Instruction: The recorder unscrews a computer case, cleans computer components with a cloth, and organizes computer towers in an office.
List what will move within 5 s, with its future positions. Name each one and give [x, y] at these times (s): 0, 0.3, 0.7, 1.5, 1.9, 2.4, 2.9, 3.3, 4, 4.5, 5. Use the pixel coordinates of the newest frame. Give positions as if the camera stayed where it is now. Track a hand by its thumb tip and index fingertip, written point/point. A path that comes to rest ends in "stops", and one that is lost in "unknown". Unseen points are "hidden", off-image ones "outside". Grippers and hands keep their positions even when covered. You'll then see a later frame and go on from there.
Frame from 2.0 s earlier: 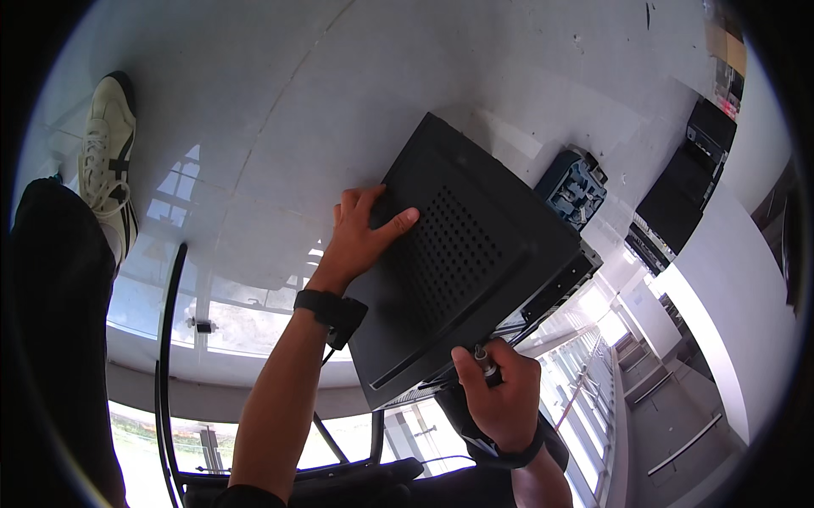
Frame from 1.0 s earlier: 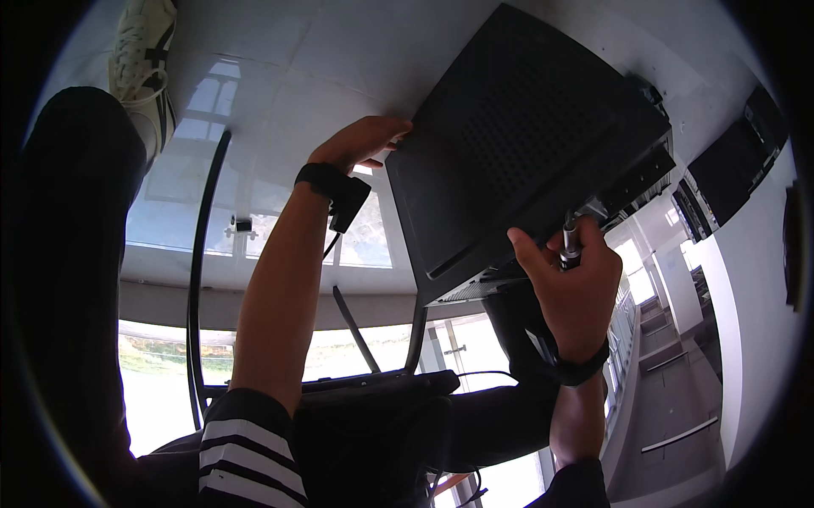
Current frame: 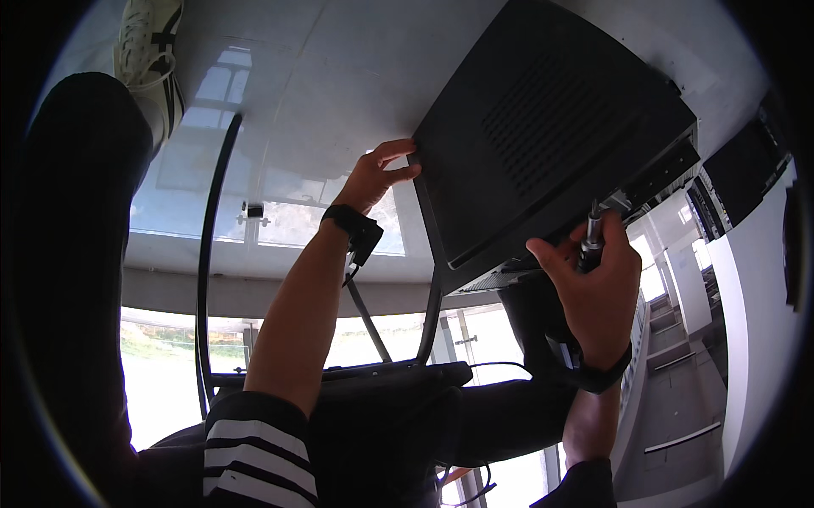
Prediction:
screwdriver with silver collar and dark blue handle: [591, 244] [594, 246] [562, 214] [550, 216] [526, 162] [538, 98] [524, 102] [501, 88] [592, 264] [657, 262] [641, 391]
left hand: [418, 178]/[412, 146] [423, 189]/[417, 143] [409, 183]/[400, 143] [410, 182]/[403, 144] [389, 155]/[374, 130] outside/[475, 469] unknown
right hand: [537, 245]/[578, 239] [539, 241]/[577, 239] [524, 229]/[555, 215] [522, 234]/[551, 213] [515, 207]/[539, 189] [527, 152]/[548, 124] [493, 124]/[531, 96] [478, 121]/[512, 92] [594, 255]/[604, 248] [661, 257]/[651, 247] [601, 435]/[628, 408]

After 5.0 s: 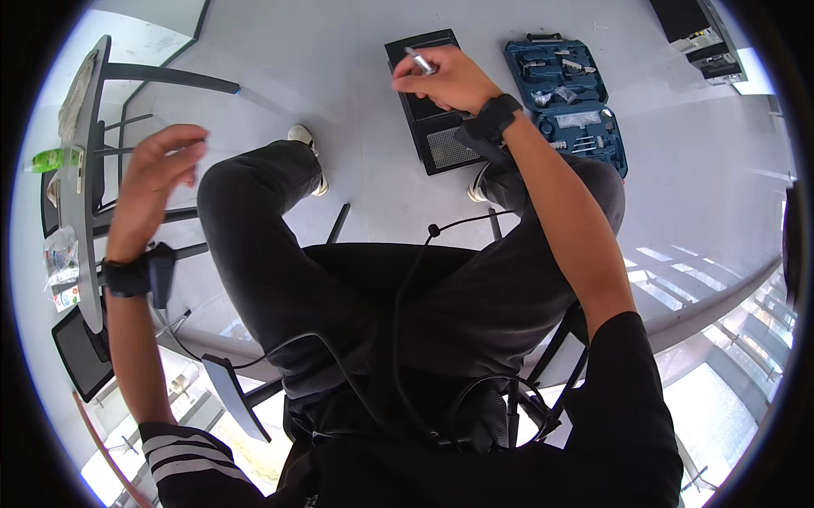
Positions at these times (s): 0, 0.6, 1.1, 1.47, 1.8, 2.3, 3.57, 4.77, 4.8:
screwdriver with silver collar and dark blue handle: [422, 63] [416, 109] [438, 157] [444, 160] [438, 159] [434, 163] [430, 169] stops
left hand: [226, 140]/[234, 132] [406, 119]/[409, 123] [398, 176]/[412, 175] [408, 179]/[422, 181] [405, 178]/[422, 179] [407, 179]/[422, 176] [403, 189]/[420, 181] stops
right hand: [383, 87]/[383, 76] [418, 120]/[420, 113] [437, 170]/[438, 166] [439, 170]/[441, 166] [434, 167]/[437, 161] [430, 169]/[432, 164] stops

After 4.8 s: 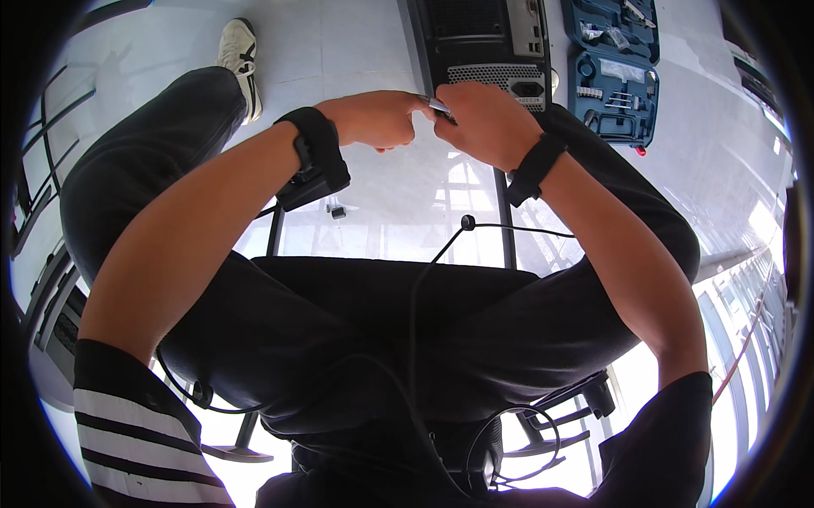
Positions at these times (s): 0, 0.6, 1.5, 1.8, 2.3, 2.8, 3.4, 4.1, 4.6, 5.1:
screwdriver with silver collar and dark blue handle: [439, 109] [440, 110] [439, 111] [438, 108] [436, 108] [437, 107] [437, 107] [426, 110] [442, 105] outside
left hand: [392, 135]/[424, 114] [398, 132]/[425, 117] [399, 135]/[424, 117] [398, 133]/[423, 117] [398, 135]/[422, 119] [401, 137]/[423, 119] [402, 136]/[423, 118] [396, 142]/[410, 136] [393, 121]/[395, 120] outside
right hand: [444, 117]/[456, 110] [446, 119]/[449, 101] [445, 120]/[447, 107] [443, 118]/[449, 106] [442, 120]/[448, 105] [439, 119]/[451, 105] [444, 117]/[455, 108] [434, 121]/[451, 118] [445, 106]/[458, 106] outside

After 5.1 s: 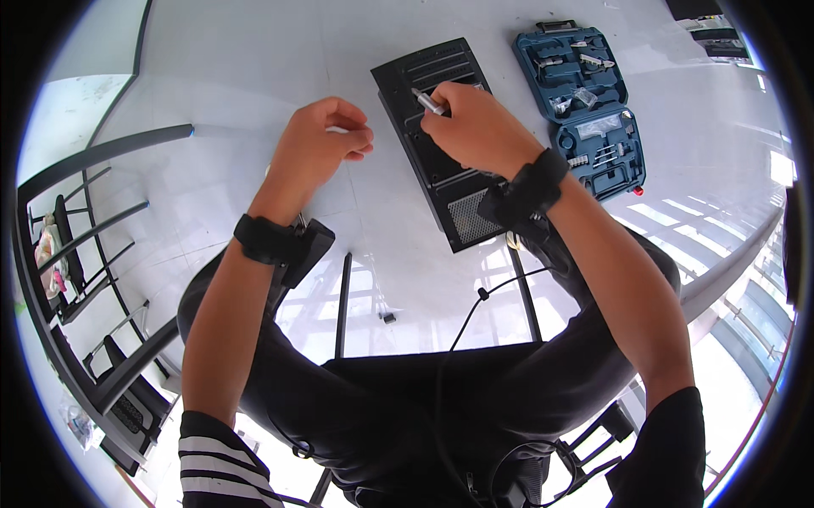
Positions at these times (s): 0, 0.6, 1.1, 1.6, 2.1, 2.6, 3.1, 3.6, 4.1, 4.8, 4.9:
screwdriver with silver collar and dark blue handle: [432, 104] [439, 33] [457, 40] [464, 48] [462, 51] [463, 54] [461, 55] [459, 58] stops
left hand: [369, 128]/[365, 121] [372, 82]/[373, 80] [367, 88]/[366, 69] [370, 90]/[370, 72] [371, 92]/[377, 76] [367, 95]/[378, 76] [379, 91]/[375, 89] [376, 95]/[377, 81] [376, 97]/[373, 89] stops
right hand: [434, 116]/[446, 118] [436, 39]/[440, 45] [460, 47]/[468, 58] [467, 54]/[471, 61] [464, 58]/[468, 63] [464, 60]/[468, 64] [463, 61]/[468, 69] [460, 64]/[463, 69] stops

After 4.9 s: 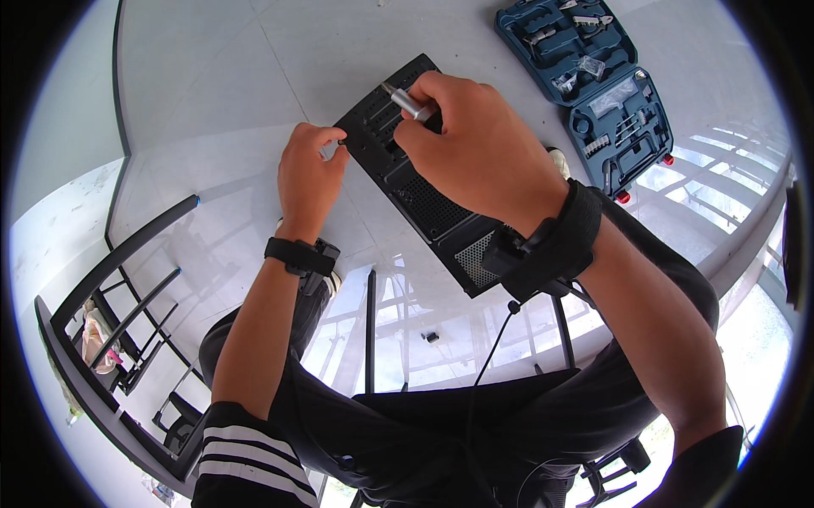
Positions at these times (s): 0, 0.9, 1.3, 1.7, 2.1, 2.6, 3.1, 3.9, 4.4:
screwdriver with silver collar and dark blue handle: [413, 107] [411, 111] [410, 115] [408, 113] [407, 115] [407, 117] [412, 120] [419, 125] [412, 120]
left hand: [343, 146]/[340, 136] [340, 143]/[335, 135] [339, 142]/[333, 135] [342, 144]/[337, 137] [342, 141]/[336, 139] [342, 139]/[335, 134] [346, 139]/[332, 148] [342, 136]/[330, 151] [340, 133]/[332, 138]

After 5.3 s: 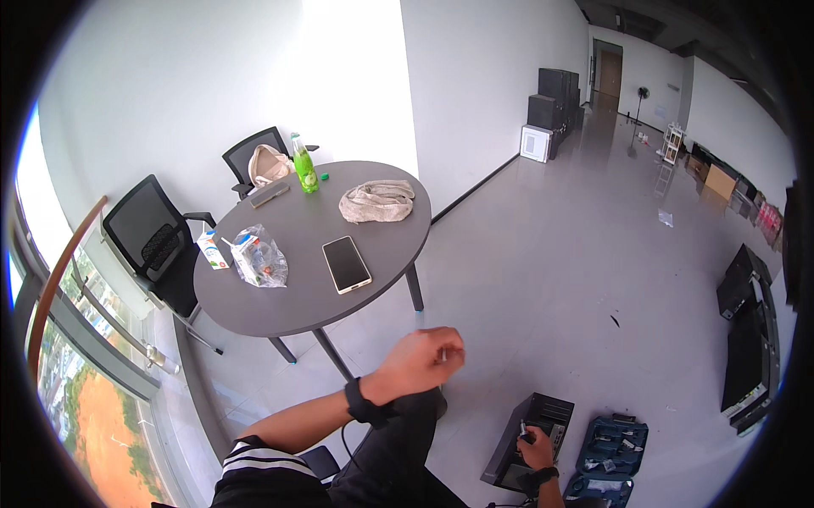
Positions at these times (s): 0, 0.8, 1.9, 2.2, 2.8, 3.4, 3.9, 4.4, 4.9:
screwdriver with silver collar and dark blue handle: [525, 434] [393, 255] [405, 253] [405, 253] [405, 253] hidden hidden hidden hidden
beige cloth: [378, 201] [378, 201] [463, 154] [637, 394] outside outside [508, 484] [478, 483] [450, 473]
left hand: [437, 346]/[437, 342] [334, 333]/[323, 301] [306, 329]/[307, 293] [340, 333]/[341, 319] [472, 471]/[487, 456] [499, 486]/[534, 474] [525, 436]/[534, 417] [524, 433]/[531, 415] [522, 429]/[530, 412]
right hand: [514, 437]/[520, 425] [404, 262]/[405, 247] [584, 11]/[557, 14] [720, 381]/[688, 352] [634, 504]/[625, 487] outside [527, 478]/[510, 482] [491, 478]/[474, 468] [460, 463]/[449, 452]

